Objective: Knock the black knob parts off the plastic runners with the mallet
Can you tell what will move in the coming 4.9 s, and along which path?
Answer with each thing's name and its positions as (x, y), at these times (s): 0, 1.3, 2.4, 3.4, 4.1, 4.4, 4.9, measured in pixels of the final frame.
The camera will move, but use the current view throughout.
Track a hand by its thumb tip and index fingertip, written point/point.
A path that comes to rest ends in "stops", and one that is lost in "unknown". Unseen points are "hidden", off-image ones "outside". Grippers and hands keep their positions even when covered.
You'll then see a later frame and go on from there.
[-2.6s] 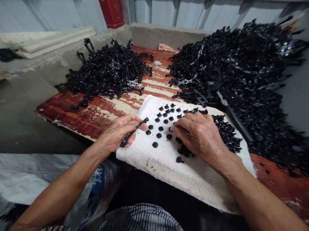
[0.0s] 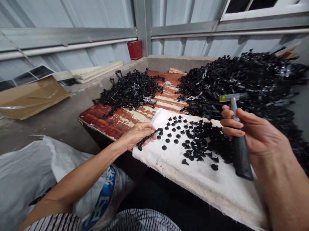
small mallet with yellow tip and black handle: (237, 125) (223, 137) (240, 135) (206, 138) (204, 138) stops
black plastic runner: (149, 137) hidden (176, 139) (147, 144) stops
right hand: (236, 112)/(219, 117) (198, 130)/(201, 132) (215, 114)/(208, 116) (197, 119)/(189, 122) (195, 119)/(188, 123) stops

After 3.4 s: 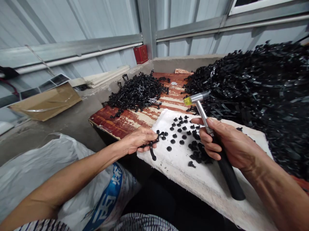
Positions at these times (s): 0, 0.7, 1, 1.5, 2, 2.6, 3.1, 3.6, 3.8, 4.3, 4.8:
small mallet with yellow tip and black handle: (214, 138) (211, 138) (211, 138) (211, 138) (210, 138) (191, 142) (179, 140) (187, 143) (190, 144) (187, 151) (205, 165)
black plastic runner: (151, 144) (151, 144) (152, 143) (151, 143) (150, 144) (150, 143) (149, 143) (149, 144) (150, 144) (158, 152) (156, 149)
left hand: (162, 137)/(156, 142) (160, 137)/(158, 142) (159, 137)/(157, 142) (158, 136)/(157, 142) (158, 137)/(155, 142) (157, 138)/(153, 144) (157, 137)/(152, 144) (156, 139)/(152, 144) (159, 141)/(153, 146) (157, 146)/(156, 144) (164, 146)/(157, 145)
right hand: (204, 118)/(195, 122) (201, 118)/(194, 123) (201, 119)/(194, 123) (201, 119)/(192, 122) (200, 120)/(192, 123) (187, 149)/(175, 127) (192, 156)/(173, 131) unknown

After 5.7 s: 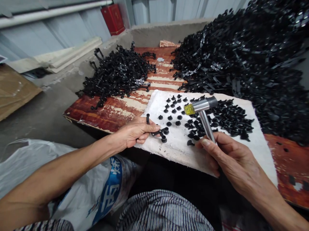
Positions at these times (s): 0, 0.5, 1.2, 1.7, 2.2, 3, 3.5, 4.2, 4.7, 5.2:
small mallet with yellow tip and black handle: (213, 145) (213, 145) (213, 145) (204, 145) (194, 143) (214, 143) (211, 144) (201, 133) (188, 118) (181, 121)
left hand: (160, 128)/(156, 130) (159, 128)/(157, 130) (160, 128)/(156, 130) (161, 127)/(156, 128) (160, 127)/(154, 129) (158, 121)/(153, 127) (159, 119)/(154, 127) (156, 120)/(149, 127) stops
right hand: (201, 139)/(200, 149) (201, 140)/(200, 150) (201, 141)/(200, 151) (204, 152)/(193, 126) (204, 158)/(187, 135) (208, 145)/(202, 127) (208, 146)/(201, 128) (201, 138)/(187, 119) (194, 128)/(176, 106) (191, 129)/(174, 110)

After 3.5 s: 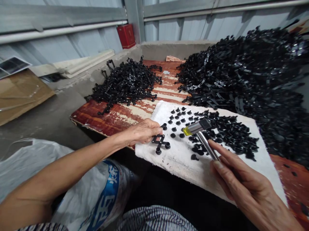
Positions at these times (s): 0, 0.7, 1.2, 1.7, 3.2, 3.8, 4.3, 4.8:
small mallet with yellow tip and black handle: (216, 160) (207, 149) (194, 133) (187, 134) (198, 157) (234, 160) (233, 160) (228, 159)
black plastic runner: (158, 139) (157, 139) (157, 138) (156, 138) (171, 150) (165, 144) stops
left hand: (164, 130)/(158, 137) (161, 131)/(154, 137) (161, 130)/(153, 136) (162, 130)/(153, 136) (172, 143)/(166, 151) (171, 139)/(165, 147) (170, 139)/(164, 147) (170, 140)/(162, 147)
right hand: (214, 163)/(206, 143) (207, 154)/(193, 133) (200, 143)/(184, 120) (197, 144)/(180, 123) (193, 151)/(190, 156) (229, 141)/(214, 143) (229, 143)/(214, 144) (220, 144)/(207, 146)

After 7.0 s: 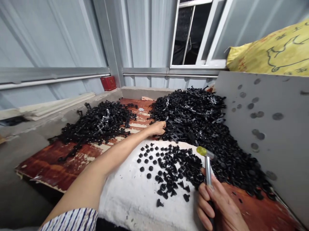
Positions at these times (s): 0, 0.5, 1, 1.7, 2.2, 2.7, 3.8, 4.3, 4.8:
small mallet with yellow tip and black handle: (209, 189) (212, 195) (213, 195) (220, 201) (224, 210) (233, 218) (234, 226) (233, 225) (234, 223)
black plastic runner: hidden (161, 122) (169, 126) (174, 125) (210, 189) (204, 199) (207, 195) (205, 198) (202, 195)
left hand: (162, 132)/(165, 130) (163, 120)/(161, 118) (169, 118)/(168, 116) (173, 119)/(171, 115) (202, 181)/(200, 177) (192, 185)/(193, 182) (210, 199)/(201, 187) (199, 208)/(196, 189) (200, 203)/(191, 194)
right hand: (206, 180)/(203, 172) (210, 184)/(203, 173) (211, 186)/(203, 174) (216, 189)/(210, 183) (228, 187)/(215, 181) (225, 194)/(224, 189) (222, 201)/(223, 197) (221, 200)/(224, 198) (223, 199)/(227, 198)

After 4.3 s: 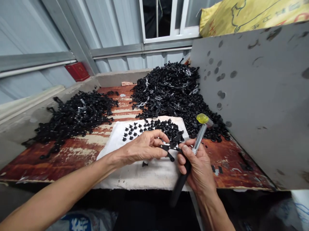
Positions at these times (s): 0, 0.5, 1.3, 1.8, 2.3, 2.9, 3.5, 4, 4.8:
small mallet with yellow tip and black handle: (191, 158) (192, 157) (193, 154) (191, 153) (187, 152) (190, 155) stops
black plastic runner: (173, 148) (171, 146) (170, 138) (169, 139) (170, 150) (174, 147) (171, 148) (170, 153) (173, 149)
left hand: (168, 155)/(168, 145) (168, 151)/(163, 148) (162, 141)/(162, 138) (163, 146)/(162, 143) (166, 156)/(165, 155) (169, 152)/(167, 147) (162, 151)/(165, 152) (161, 150)/(162, 150) (173, 153)/(167, 152)
right hand: (182, 144)/(188, 144) (184, 143)/(191, 144) (184, 143)/(190, 143) (186, 139)/(187, 136) (179, 143)/(180, 142) (185, 139)/(185, 144) (181, 142)/(186, 146) stops

